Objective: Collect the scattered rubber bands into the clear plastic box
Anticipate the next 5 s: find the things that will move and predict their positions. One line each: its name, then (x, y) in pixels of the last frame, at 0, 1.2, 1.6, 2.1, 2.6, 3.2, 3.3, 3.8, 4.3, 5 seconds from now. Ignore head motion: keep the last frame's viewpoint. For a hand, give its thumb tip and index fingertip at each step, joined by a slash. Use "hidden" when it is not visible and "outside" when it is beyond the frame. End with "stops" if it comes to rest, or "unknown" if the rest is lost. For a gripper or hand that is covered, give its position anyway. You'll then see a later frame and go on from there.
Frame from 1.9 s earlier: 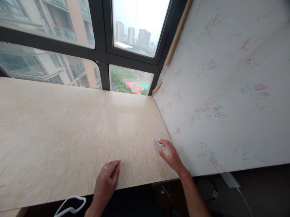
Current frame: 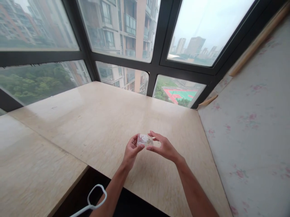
clear plastic box: (145, 141) (145, 144) (146, 144) (146, 144) (146, 145) (146, 144) (146, 145) (146, 145) (145, 144) (117, 133)
clear plastic lid: (145, 139) (146, 141) (146, 141) (147, 142) (147, 142) (147, 142) (147, 142) (147, 143) (160, 134) (163, 139)
bunch of colored rubber bands: hidden hidden hidden hidden hidden hidden hidden hidden (145, 144) (118, 133)
left hand: (143, 144)/(139, 134) (148, 149)/(142, 136) (147, 148)/(144, 135) (147, 149)/(145, 136) (147, 150)/(145, 137) (148, 151)/(145, 137) (148, 151)/(145, 137) (148, 152)/(146, 137) (143, 148)/(141, 135) (111, 130)/(117, 127)
right hand: (147, 149)/(148, 131) (149, 149)/(147, 136) (150, 151)/(147, 143) (151, 151)/(147, 145) (151, 151)/(148, 146) (148, 149)/(145, 142) (148, 148)/(147, 145) (149, 147)/(147, 144) (158, 141)/(157, 128) (160, 142)/(159, 135)

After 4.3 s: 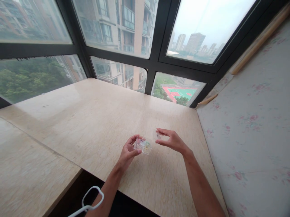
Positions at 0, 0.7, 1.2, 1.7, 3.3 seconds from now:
clear plastic box: (143, 146) (114, 134) (98, 117) (98, 115) (198, 185)
clear plastic lid: (158, 135) (162, 140) (173, 152) (175, 152) (206, 162)
bunch of colored rubber bands: (143, 145) (114, 134) (110, 128) (106, 122) (106, 122)
left hand: (141, 150)/(139, 136) (107, 131)/(113, 128) (104, 115)/(102, 114) (105, 113)/(100, 108) (195, 196)/(195, 172)
right hand: (156, 142)/(156, 129) (158, 143)/(158, 136) (171, 156)/(172, 147) (174, 157)/(175, 148) (204, 165)/(213, 157)

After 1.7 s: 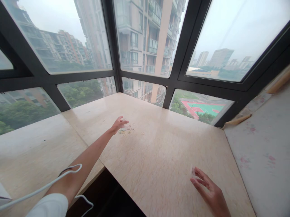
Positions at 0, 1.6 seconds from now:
clear plastic box: (123, 122) outside
clear plastic lid: (195, 174) (240, 199)
left hand: (129, 121)/(125, 117) outside/(222, 206)
right hand: (193, 179)/(195, 169) (235, 202)/(251, 196)

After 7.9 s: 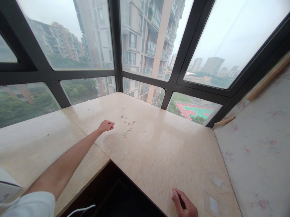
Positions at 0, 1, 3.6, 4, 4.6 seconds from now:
left hand: (117, 124)/(114, 127) (116, 128)/(117, 126) (117, 122)/(116, 123) (133, 127)/(134, 128) (180, 164)/(181, 167)

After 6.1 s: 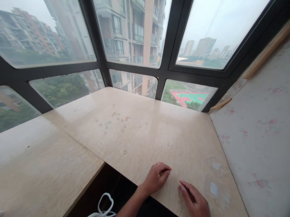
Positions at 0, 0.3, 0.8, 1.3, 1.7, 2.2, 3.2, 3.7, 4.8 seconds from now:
single rubber band: (125, 153) (125, 153) (127, 153) (139, 152) (150, 152) (209, 169) hidden hidden hidden
left hand: (168, 172)/(172, 172) (136, 156)/(137, 154) (124, 152)/(125, 154) (124, 150)/(125, 152) (149, 151)/(147, 152) (207, 170)/(207, 169) (185, 166)/(185, 169) (149, 154)/(150, 157) unknown
right hand: (182, 188)/(180, 183) (181, 188)/(180, 184) (182, 188)/(180, 183) (191, 193)/(187, 187) (208, 194)/(202, 188) (216, 208)/(208, 200) (225, 201)/(221, 195) (189, 174)/(187, 172) (106, 134)/(106, 135)

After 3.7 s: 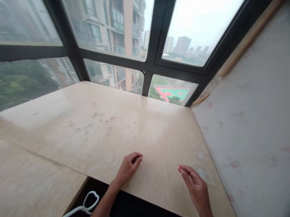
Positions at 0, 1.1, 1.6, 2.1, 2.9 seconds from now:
single rubber band: (86, 139) hidden (98, 139) (114, 141) (149, 146)
right hand: (182, 170)/(179, 168) (86, 141)/(86, 143) (102, 143)/(100, 140) (101, 144)/(101, 145) (149, 147)/(152, 148)

